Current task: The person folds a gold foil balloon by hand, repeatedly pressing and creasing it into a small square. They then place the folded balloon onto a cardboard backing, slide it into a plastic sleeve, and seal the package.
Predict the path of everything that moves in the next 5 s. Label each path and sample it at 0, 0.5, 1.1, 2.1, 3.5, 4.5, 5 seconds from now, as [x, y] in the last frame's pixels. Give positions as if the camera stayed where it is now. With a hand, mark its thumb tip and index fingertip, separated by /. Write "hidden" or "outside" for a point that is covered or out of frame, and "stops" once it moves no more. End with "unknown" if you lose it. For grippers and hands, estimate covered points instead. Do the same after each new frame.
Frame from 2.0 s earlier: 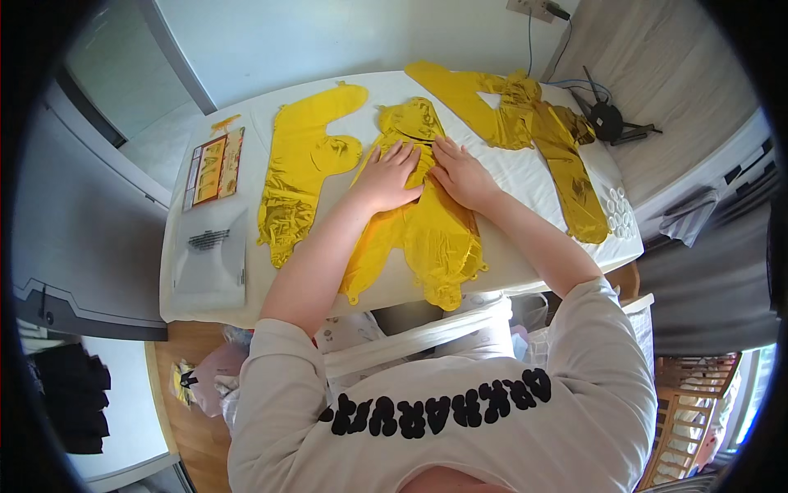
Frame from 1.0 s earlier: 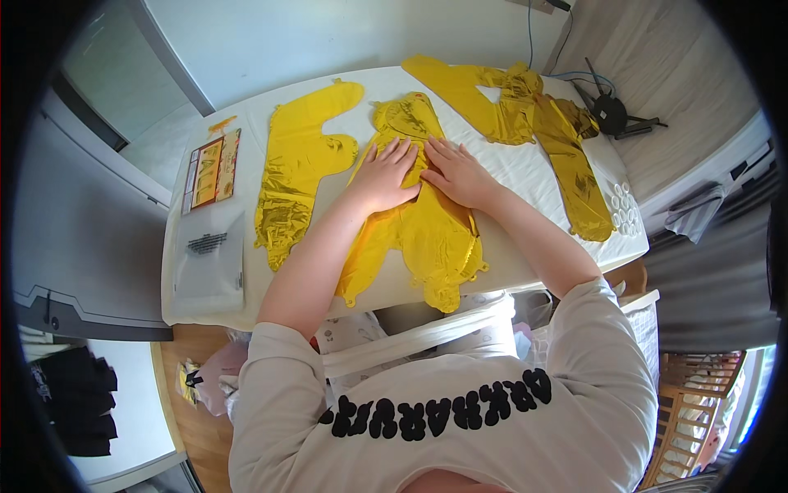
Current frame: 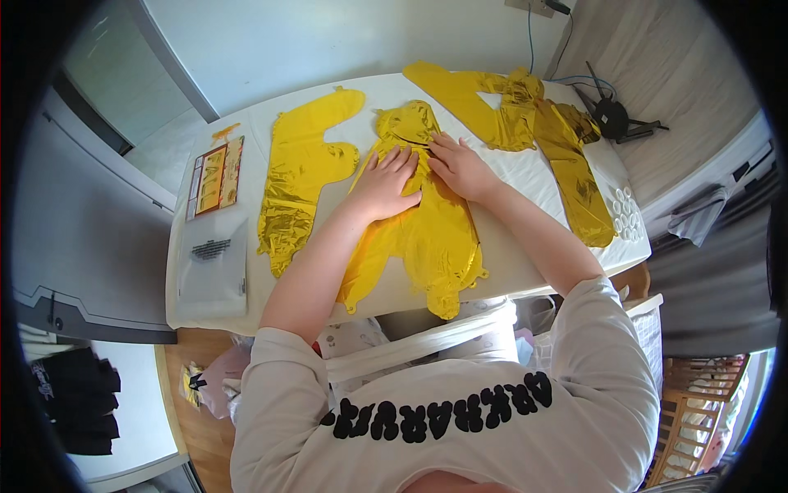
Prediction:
gold foil letter balloon: [419, 212] [419, 215] [421, 217] [402, 202] [431, 217] [425, 205] [429, 205]
left hand: [418, 194]/[413, 153] [419, 194]/[412, 155] [436, 194]/[445, 169] [455, 278]/[478, 236] [429, 237]/[408, 233] [396, 175]/[382, 149] [403, 193]/[385, 152]
right hand: [434, 160]/[431, 142] [425, 172]/[427, 146] [420, 173]/[420, 141] [416, 170]/[416, 142] stops

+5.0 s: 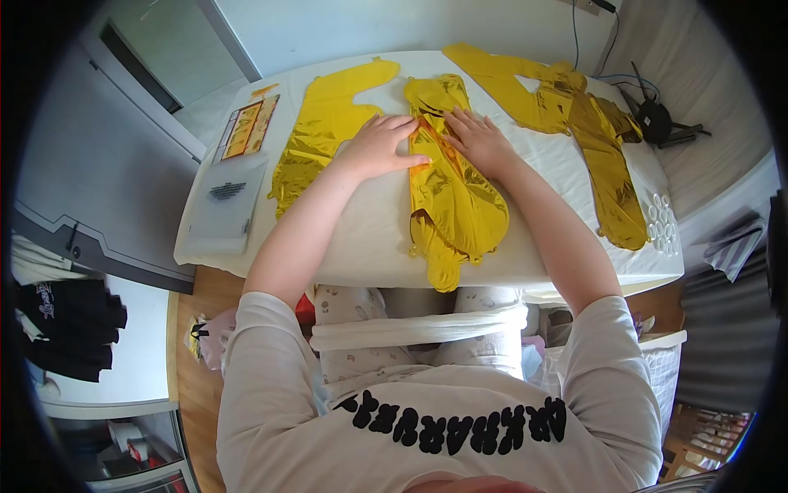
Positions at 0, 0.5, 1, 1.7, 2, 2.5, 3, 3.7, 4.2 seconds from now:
left hand: [425, 161]/[413, 120] [433, 162]/[420, 120] [428, 161]/[420, 119] [417, 133]/[415, 115] [414, 141]/[411, 111] [412, 167]/[411, 105] [434, 162]/[445, 131] [442, 190]/[455, 151] [445, 198]/[456, 150]
right hand: [445, 137]/[448, 112] [461, 119]/[460, 93] [423, 211]/[419, 203] [421, 230]/[415, 216] [418, 233]/[413, 219] [418, 230]/[412, 218] [417, 228]/[408, 217] [481, 133]/[479, 125] [473, 141]/[474, 139]

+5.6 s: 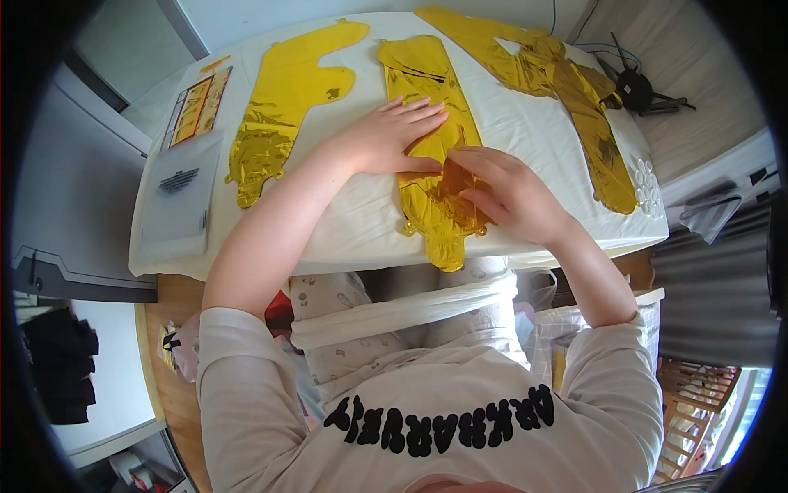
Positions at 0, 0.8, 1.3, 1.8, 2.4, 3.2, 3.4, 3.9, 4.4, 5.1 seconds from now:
gold foil letter balloon: [436, 150] [437, 151] [438, 151] [438, 150] [438, 149] [437, 150] [439, 149] [438, 148] [438, 146] [454, 192]
right hand: [473, 187]/[457, 153] [460, 202]/[456, 175] [465, 204]/[457, 158] [464, 217]/[455, 143] [467, 138]/[451, 113] [428, 158]/[421, 102] [437, 127]/[433, 88] [438, 113]/[442, 82] [486, 184]/[471, 166] [511, 254]/[486, 244]

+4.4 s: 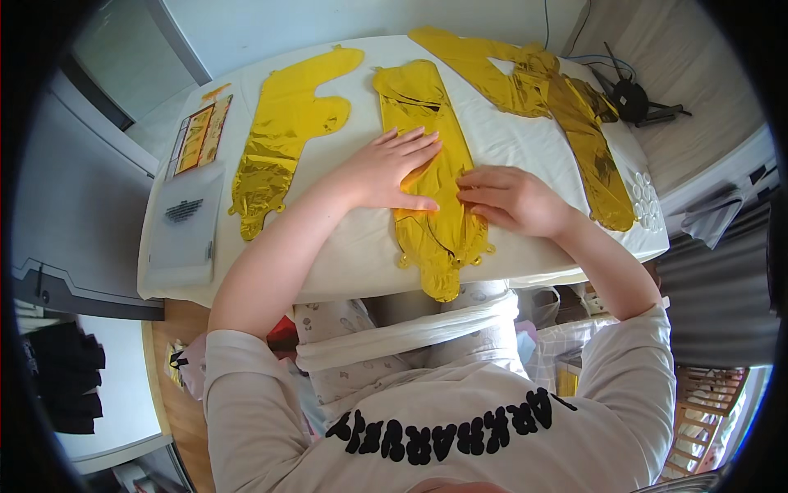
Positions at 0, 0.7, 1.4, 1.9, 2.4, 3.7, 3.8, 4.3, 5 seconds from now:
gold foil letter balloon: [433, 175] [449, 222] [447, 224] [449, 229] [447, 189] stops
left hand: [429, 209]/[435, 142] [444, 283]/[457, 200] [423, 285]/[456, 266] [426, 292]/[454, 269] [421, 248]/[409, 192] [449, 296]/[447, 242] [450, 295]/[446, 243] [452, 299]/[447, 243] [440, 281]/[445, 240]
right hand: [481, 211]/[465, 195] [507, 279]/[481, 271] [498, 280]/[484, 272] [495, 271]/[486, 260] [483, 217]/[483, 232] [495, 250]/[501, 201] [495, 253]/[503, 205] [494, 277]/[490, 255] [498, 269]/[505, 254]

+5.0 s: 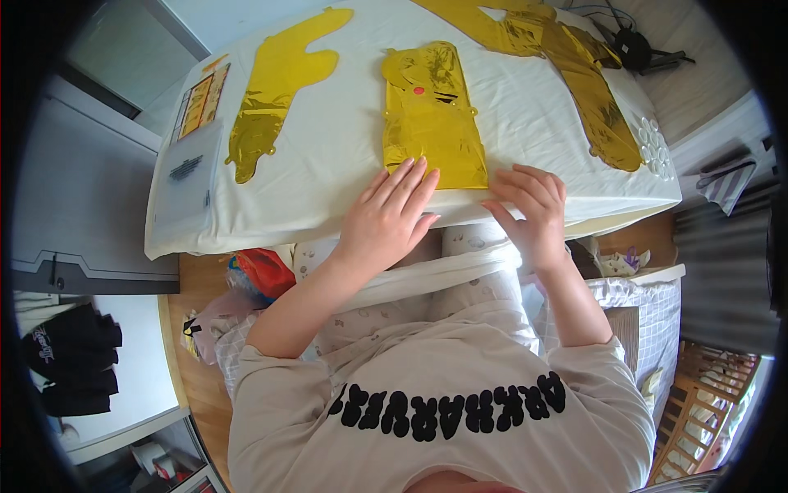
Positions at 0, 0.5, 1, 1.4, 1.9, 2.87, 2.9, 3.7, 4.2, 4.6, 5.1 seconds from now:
gold foil letter balloon: [432, 121] [433, 121] [432, 119] [425, 132] [431, 168] [431, 176] [430, 176] [436, 130] [431, 131] [422, 133] [422, 134]
left hand: [431, 217]/[432, 172] [432, 215]/[432, 173] [429, 214]/[433, 172] [426, 228]/[431, 190] [392, 220]/[420, 180] [394, 219]/[426, 196] [394, 219]/[427, 196] [397, 170]/[394, 135] [387, 167]/[345, 103] [386, 175]/[358, 116] [387, 173]/[357, 111]
right hand: [493, 205]/[497, 186] [492, 199]/[496, 187] [493, 189]/[508, 165] [482, 218]/[475, 200] [495, 240]/[486, 234] [480, 207]/[468, 188] [480, 206]/[469, 187] [474, 151]/[471, 147] [470, 147]/[473, 131] [473, 151]/[484, 102] [482, 168]/[487, 108]

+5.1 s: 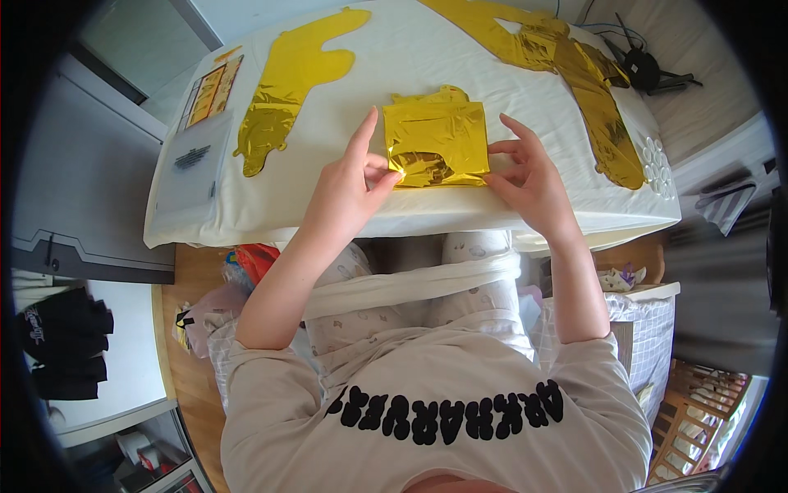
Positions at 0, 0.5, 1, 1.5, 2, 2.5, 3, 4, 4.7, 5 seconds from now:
gold foil letter balloon: [436, 141] [439, 140] [437, 139] [437, 141] [434, 139] [429, 140] [426, 142] [427, 142] [424, 143] [421, 162]
left hand: [398, 177]/[372, 112] [460, 162]/[490, 124] [452, 185]/[480, 141] [453, 196]/[484, 140] [432, 223]/[476, 124] [443, 150]/[457, 111] [386, 236]/[404, 198] [394, 229]/[398, 201] [410, 226]/[409, 179] [391, 222]/[394, 198]
right hand: [492, 178]/[501, 120] [489, 178]/[495, 126] [494, 193]/[492, 146] [489, 215]/[483, 190] [475, 166]/[475, 150] [448, 142]/[458, 115] [448, 145]/[458, 114] [429, 158]/[432, 122] [425, 162]/[424, 124] [518, 151]/[503, 115]

